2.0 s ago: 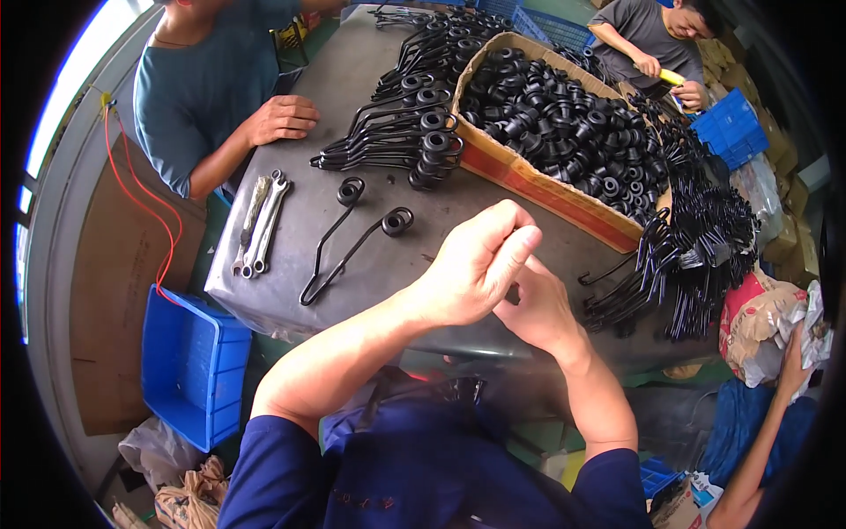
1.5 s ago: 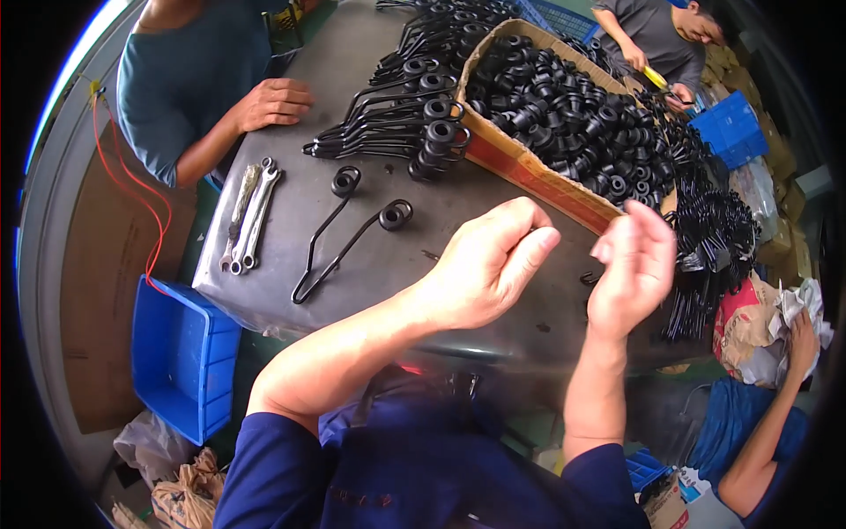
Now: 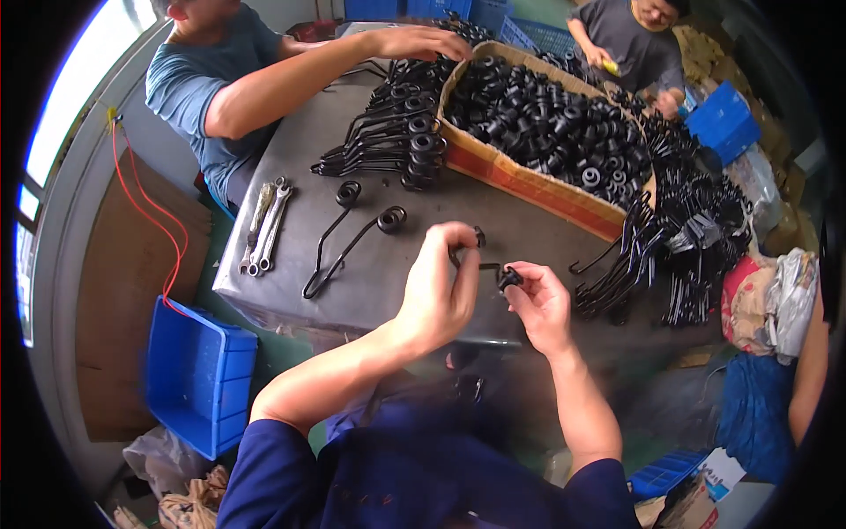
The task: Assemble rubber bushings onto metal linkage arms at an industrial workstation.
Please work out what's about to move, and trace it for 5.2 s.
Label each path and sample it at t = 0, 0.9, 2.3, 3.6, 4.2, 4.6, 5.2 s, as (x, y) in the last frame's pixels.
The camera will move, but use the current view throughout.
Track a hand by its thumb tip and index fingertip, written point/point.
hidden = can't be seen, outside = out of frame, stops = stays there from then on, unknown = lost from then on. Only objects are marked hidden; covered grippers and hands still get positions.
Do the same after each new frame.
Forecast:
black V-shaped metal linkage arm: (473, 266) (491, 303) (429, 276) (358, 243) (346, 250) stops
black V-shaped metal linkage arm: hidden hidden hidden hidden (516, 259) (472, 247) (479, 246)
black rubber bushing: (473, 238) (468, 260) (446, 222) (365, 196) stops
black rubber bushing: (510, 278) (497, 304) (490, 267) (404, 227) stops
left hand: (469, 253)/(465, 236) (485, 328)/(491, 314) (413, 311)/(420, 273) (345, 273)/(329, 233) (421, 266)/(400, 207) (494, 247)/(483, 245) (506, 246)/(491, 241)
right hand: (509, 289)/(514, 269) (503, 313)/(501, 296) (573, 277)/(570, 268) (652, 295)/(659, 289) (536, 284)/(549, 271) (513, 233)/(512, 207) (534, 154)/(530, 127)

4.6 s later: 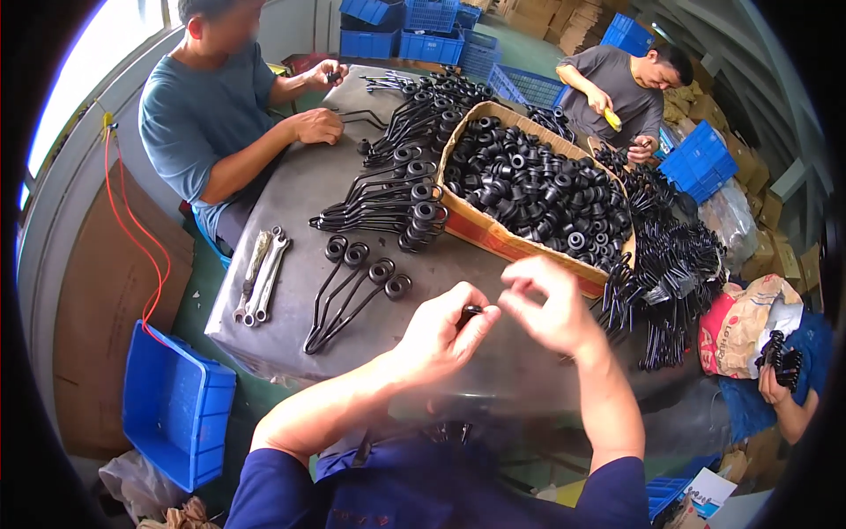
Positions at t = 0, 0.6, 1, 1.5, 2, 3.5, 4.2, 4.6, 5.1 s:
black V-shaped metal linkage arm: (471, 312) (475, 312) (474, 298) (494, 327) (497, 326) (466, 355) (454, 383) (450, 381) (404, 389)
black rubber bushing: hidden (525, 205) (493, 329) (490, 363) hidden hidden (417, 341) (412, 341) (390, 339)
black rubber bushing: hidden hidden hidden hidden hidden (516, 346) (461, 358) (463, 356) (438, 369)
left hand: (492, 313)/(480, 310) (503, 312)/(489, 308) (500, 299)/(486, 301) (514, 328)/(502, 326) (515, 330)/(503, 328) (457, 356)/(456, 342) (453, 397)/(444, 386) (452, 391)/(445, 382) (403, 416)/(394, 403)
right hand: (506, 297)/(506, 274) (525, 219)/(524, 193) (489, 340)/(495, 313) (475, 365)/(474, 342) (533, 307)/(539, 295) (507, 359)/(513, 333) (458, 376)/(462, 353) (532, 296)/(539, 288) (497, 324)/(495, 317)

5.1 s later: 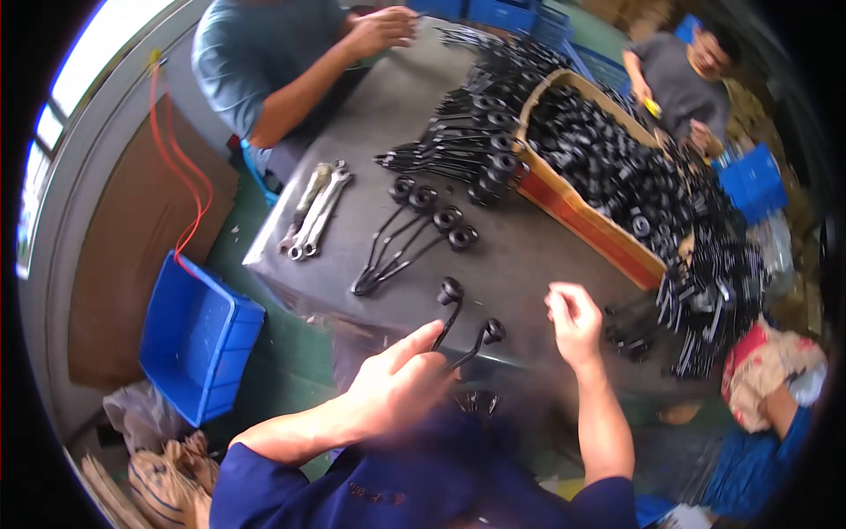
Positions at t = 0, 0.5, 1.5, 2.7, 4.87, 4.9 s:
black V-shaped metal linkage arm: (457, 346) (396, 246) (384, 242) (398, 242) stops
black V-shaped metal linkage arm: hidden hidden (670, 313) (517, 281) (555, 298) (553, 298)
black rubber bushing: (449, 291) (410, 189) (396, 174) (407, 179) stops
black rubber bushing: (493, 331) (466, 228) (423, 206) (452, 211) stops
left hand: (445, 376)/(440, 361) (393, 294)/(386, 279) (359, 275)/(351, 240) (576, 312)/(573, 306) (573, 302)/(563, 295) (572, 302)/(561, 295)
right hand: (550, 294)/(549, 287) (561, 314)/(562, 306) (662, 328)/(672, 320) (627, 159)/(638, 170) (637, 179)/(648, 165) (631, 177)/(644, 165)

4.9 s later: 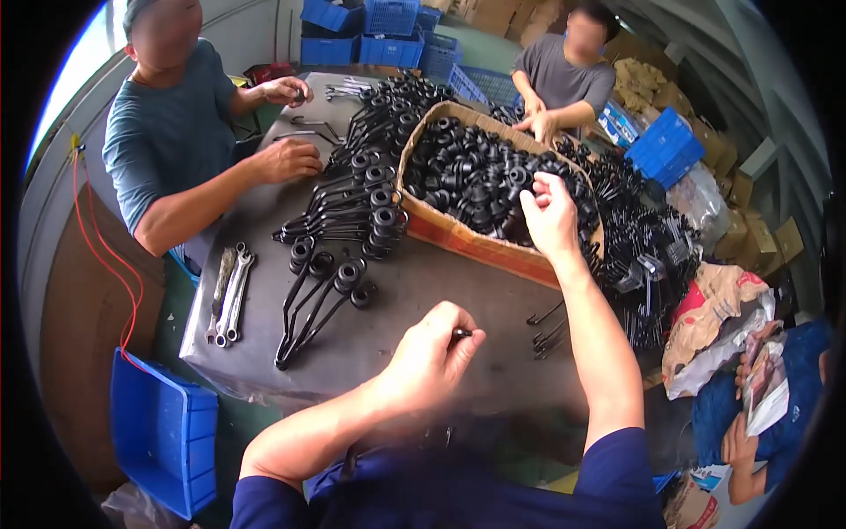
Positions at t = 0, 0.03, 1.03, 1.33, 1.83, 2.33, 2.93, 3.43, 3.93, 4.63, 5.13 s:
black V-shaped metal linkage arm: (460, 333) (459, 333) (410, 370) (422, 396) (435, 389) (405, 402) (313, 312) (301, 315) (308, 319) stops
black V-shaped metal linkage arm: hidden hidden hidden hidden hidden hidden hidden hidden (615, 309) (543, 318) (451, 325)
black rubber bushing: hidden hidden (406, 324) (394, 344) (394, 353) (376, 350) (318, 259) stops
black rubber bushing: (531, 186) (528, 185) (468, 341) (442, 368) (447, 364) (428, 370) (364, 289) (355, 286) (361, 289) stops
black rubber bushing: hidden hidden hidden hidden hidden hidden hidden hidden hidden (540, 231) (494, 297)
left hand: (478, 333)/(466, 329) (477, 333)/(465, 330) (409, 369)/(399, 348) (432, 404)/(418, 396) (450, 394)/(432, 394) (408, 419)/(389, 415) (318, 345)/(300, 343) (296, 347)/(278, 330) (315, 353)/(298, 322) (467, 324)/(464, 318) (471, 324)/(463, 319)
right hand: (526, 193)/(535, 177) (520, 192)/(531, 177) (461, 360)/(469, 328) (444, 382)/(450, 357) (490, 327)/(494, 309) (458, 307)/(453, 300) (509, 313)/(507, 303) (616, 311)/(620, 302) (606, 313)/(613, 307) (539, 231)/(545, 223) (502, 288)/(493, 282)

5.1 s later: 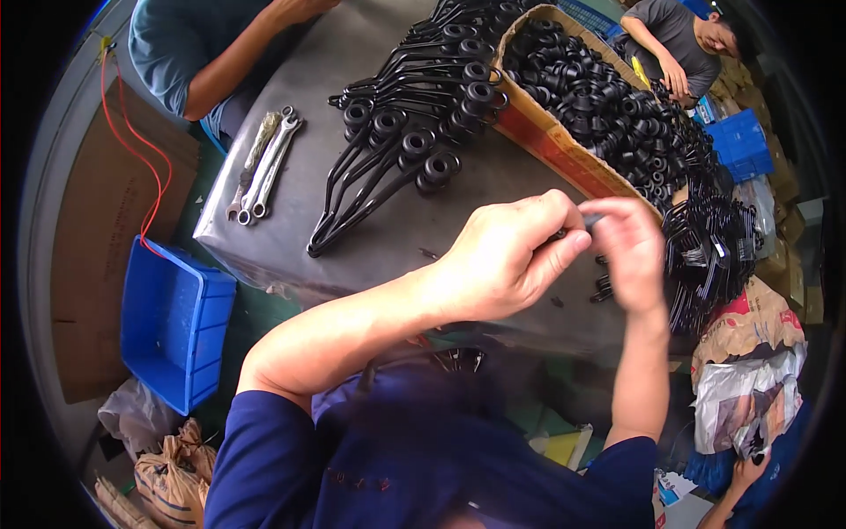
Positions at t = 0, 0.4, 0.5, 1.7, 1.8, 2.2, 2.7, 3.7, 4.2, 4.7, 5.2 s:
black V-shaped metal linkage arm: (555, 238) (544, 244) (545, 246) (560, 231) (547, 231) (538, 256) (538, 269) (539, 292) (536, 294) (556, 299) (497, 288)
black rubber bushing: (591, 222) (535, 293) (536, 294) hidden hidden hidden hidden (529, 250) (524, 255) (567, 267) (454, 262)
black rubber bushing: hidden hidden hidden hidden hidden hidden (632, 147) (559, 252) (519, 287) (530, 291) (527, 293)
left hand: (581, 244)/(571, 235) (576, 250)/(566, 242) (576, 250)/(566, 242) (584, 240)/(574, 233) (575, 243)/(568, 237) (559, 262)/(552, 255) (554, 255)/(548, 252) (495, 315)/(516, 299) (505, 334)/(532, 302) (514, 332)/(541, 312) (505, 359)/(548, 316)
right hand: (604, 215)/(594, 205) (507, 299)/(509, 262) (508, 297)/(512, 259) (500, 226)/(509, 205) (508, 219)/(511, 199) (647, 145)/(653, 126) (637, 149)/(645, 138) (582, 259)/(575, 236) (517, 301)/(536, 277) (518, 298)/(527, 277) (595, 254)/(601, 240)

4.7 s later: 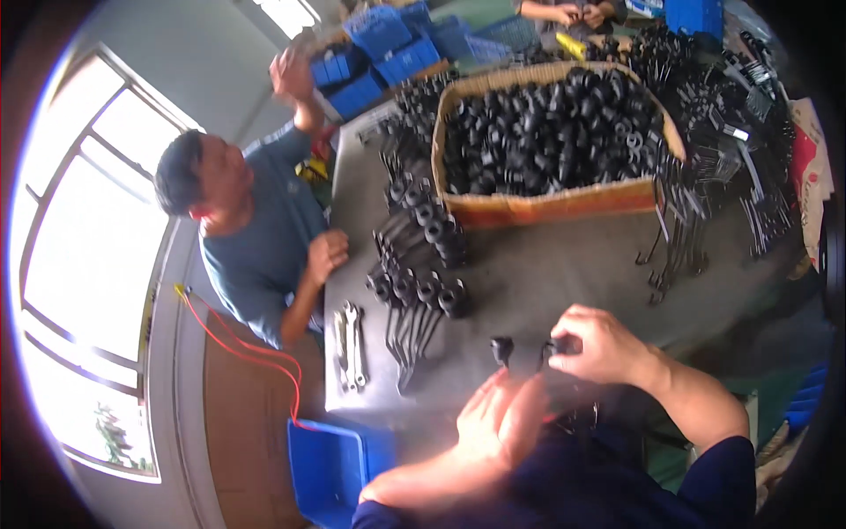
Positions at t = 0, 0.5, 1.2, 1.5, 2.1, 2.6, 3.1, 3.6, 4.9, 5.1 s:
black V-shaped metal linkage arm: (529, 368) (482, 381) (488, 396) (491, 404) (440, 387) (397, 340) (395, 347) stops
black rubber bushing: (501, 349) (451, 374) (467, 378) (455, 386) (424, 328) (383, 297) (388, 297) hidden hidden hidden
black rubber bushing: (566, 345) (553, 354) (531, 368) (520, 375) (501, 340) (443, 302) stops
left hand: (536, 398)/(534, 378) (533, 422)/(539, 380) (536, 391)/(528, 363) (515, 419)/(506, 402) (454, 409)/(443, 398) (402, 358)/(388, 348) (424, 379)/(408, 365) (467, 374)/(459, 357) (524, 292)/(514, 290) (529, 285)/(518, 284)
right hand: (553, 360)/(556, 337) (584, 289)/(579, 274) (522, 285)/(519, 276) (561, 283)/(558, 272) (595, 311)/(595, 301) (619, 308)/(619, 300) (695, 240)/(701, 218) (683, 246)/(687, 232) (598, 193)/(597, 171) (603, 169)/(602, 148)

